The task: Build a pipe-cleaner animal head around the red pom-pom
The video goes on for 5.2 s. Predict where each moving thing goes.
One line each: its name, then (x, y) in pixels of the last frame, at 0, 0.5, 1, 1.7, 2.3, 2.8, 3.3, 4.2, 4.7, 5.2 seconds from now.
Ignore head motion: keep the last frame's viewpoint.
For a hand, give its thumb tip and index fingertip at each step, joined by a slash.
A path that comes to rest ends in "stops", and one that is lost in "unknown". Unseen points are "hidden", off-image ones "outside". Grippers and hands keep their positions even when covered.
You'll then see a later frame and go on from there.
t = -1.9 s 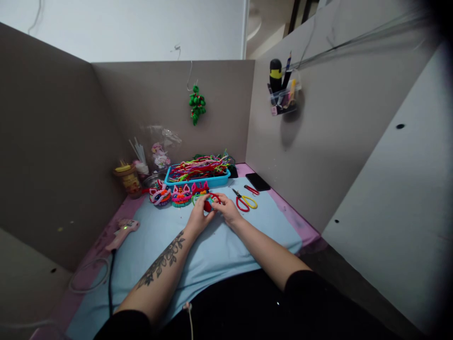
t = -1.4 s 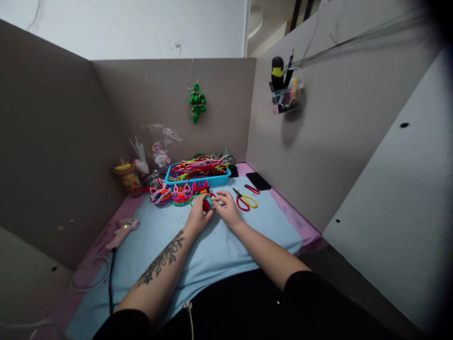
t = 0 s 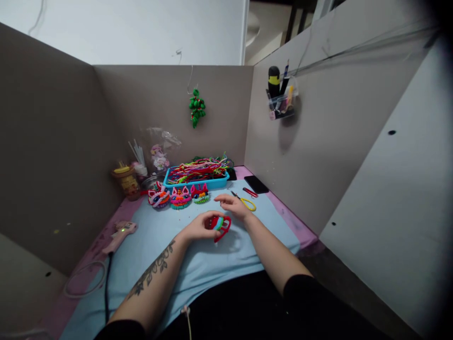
red pom-pom head with blue and green pipe cleaners: (220, 225) (213, 223) (213, 219) (213, 218) (212, 215) (210, 213) (207, 209) (208, 210) (204, 208) (209, 214)
left hand: (220, 235)/(225, 217) (209, 229)/(218, 212) (211, 227)/(215, 211) (212, 228)/(217, 212) (212, 225)/(215, 209) (212, 222)/(213, 206) (212, 215)/(209, 202) (212, 216)/(211, 202) (211, 213)/(208, 201) (212, 220)/(212, 207)
right hand: (221, 206)/(215, 201) (215, 218)/(214, 216) (225, 197)/(225, 197) (217, 207)/(221, 207) (221, 203)/(221, 200) (217, 207)/(218, 205) (221, 202)/(219, 196) (218, 204)/(215, 205) (227, 200)/(226, 203) (224, 204)/(224, 209)

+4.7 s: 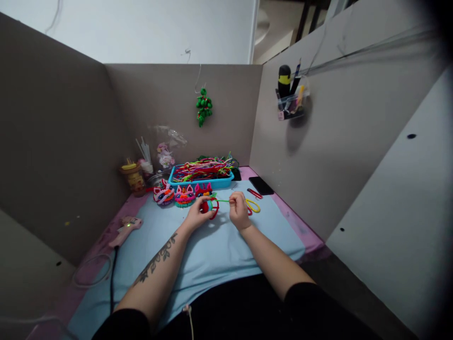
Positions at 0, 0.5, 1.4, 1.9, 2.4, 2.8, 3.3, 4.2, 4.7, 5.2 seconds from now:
red pom-pom head with blue and green pipe cleaners: (208, 207) (213, 213) (215, 216) (211, 209) (209, 209) (211, 208) (213, 207) (197, 196) (198, 193) (199, 189)
left hand: (214, 213)/(212, 200) (216, 220)/(216, 207) (217, 224)/(221, 209) (216, 215)/(215, 202) unknown
right hand: (232, 200)/(230, 203) (228, 204)/(229, 209) (222, 204)/(222, 207) (219, 207)/(218, 205) (221, 214)/(219, 214) (221, 202)/(220, 200) (221, 201)/(223, 204) (203, 198)/(202, 198) (203, 193)/(199, 191) (208, 188)/(207, 190)

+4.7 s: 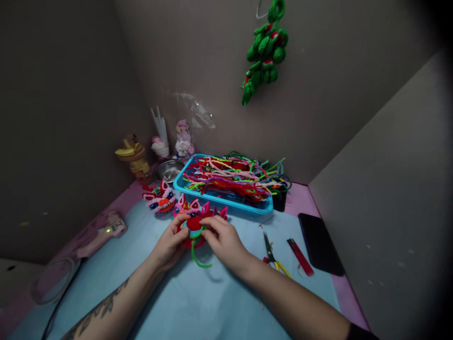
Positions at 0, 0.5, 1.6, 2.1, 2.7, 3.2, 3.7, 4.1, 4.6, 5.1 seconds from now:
red pom-pom head with blue and green pipe cleaners: (195, 230) (191, 237) (235, 202) (225, 208) (222, 219) (227, 222) (226, 218) (227, 218) (226, 214) (225, 210)
left hand: (188, 229)/(189, 219) (185, 249)/(186, 225) (219, 213)/(234, 199) (209, 210)/(233, 200) (213, 217)/(237, 209) (215, 215)/(236, 226) (215, 211)/(230, 220) (214, 211)/(229, 223) (211, 208)/(229, 215) (209, 207)/(229, 214)
right hand: (204, 232)/(198, 225) (208, 238)/(204, 244) (243, 210)/(246, 219) (232, 212)/(233, 210) (229, 216)/(229, 220) (236, 214)/(233, 216) (238, 215)/(234, 217) (238, 218)/(235, 222) (230, 216)/(230, 217) (228, 216)/(230, 216)

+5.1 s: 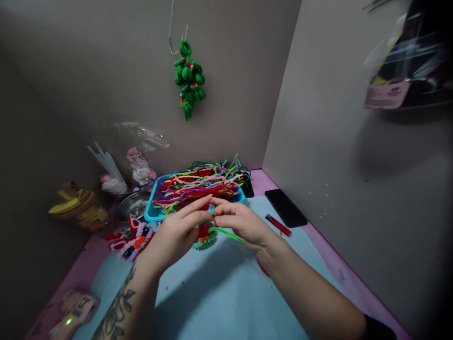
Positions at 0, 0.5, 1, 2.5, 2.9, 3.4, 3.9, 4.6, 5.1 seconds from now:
red pom-pom head with blue and green pipe cleaners: (207, 217) (210, 222) (218, 229) (210, 205) (221, 195) (202, 206) (203, 211) (206, 213) (210, 224)
left hand: (191, 222)/(212, 219) (198, 222)/(215, 220) (210, 230)/(220, 234) (200, 216)/(206, 216) (206, 216)/(201, 194) (209, 214)/(204, 194) (211, 214)/(202, 205) (213, 216)/(204, 207) (218, 229)/(209, 214)
right hand: (211, 221)/(213, 221) (216, 214)/(210, 215) (222, 200)/(219, 201) (216, 205)/(222, 211) (225, 200)/(231, 206) (220, 206)/(224, 204) (216, 210)/(215, 213) (223, 207)/(221, 209) (220, 210)/(219, 209)

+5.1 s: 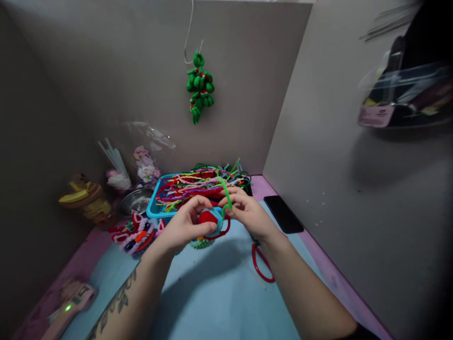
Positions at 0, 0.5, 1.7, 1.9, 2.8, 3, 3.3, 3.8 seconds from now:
red pom-pom head with blue and green pipe cleaners: (211, 221) (207, 221) (206, 200) (208, 203) (213, 208) (214, 209) (214, 208) (212, 205)
left hand: (219, 225)/(211, 211) (213, 230)/(210, 208) (209, 202)/(199, 189) (210, 204)/(200, 191) (212, 209)/(206, 195) (211, 210)/(207, 195) (212, 208)/(207, 194) (211, 204)/(202, 192)
right hand: (221, 209)/(220, 208) (215, 220)/(220, 224) (221, 202)/(221, 201) (222, 202)/(223, 203) (223, 200)/(227, 204) (221, 201)/(224, 205) (221, 201)/(221, 214) (221, 199)/(215, 212)

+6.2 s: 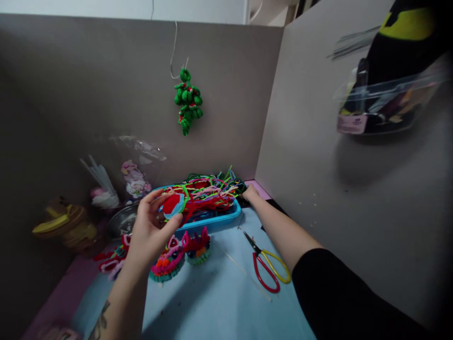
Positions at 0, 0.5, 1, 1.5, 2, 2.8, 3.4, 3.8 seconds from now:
red pom-pom head with blue and green pipe cleaners: (174, 206) (176, 206) (174, 205) (185, 208) (206, 222) (213, 223) (214, 226) (212, 223)
left hand: (182, 213)/(164, 192) (185, 214)/(167, 193) (180, 212)/(163, 192) (191, 214)/(175, 195) (210, 232)/(204, 203) (219, 236)/(214, 208) (217, 238)/(214, 207) (216, 234)/(212, 207)
right hand: (240, 197)/(247, 189) (241, 195)/(248, 190) (250, 198)/(248, 194) (257, 185)/(255, 176) (220, 223)/(219, 216) (222, 223)/(224, 227) (220, 231)/(224, 231) (224, 224)/(225, 225)

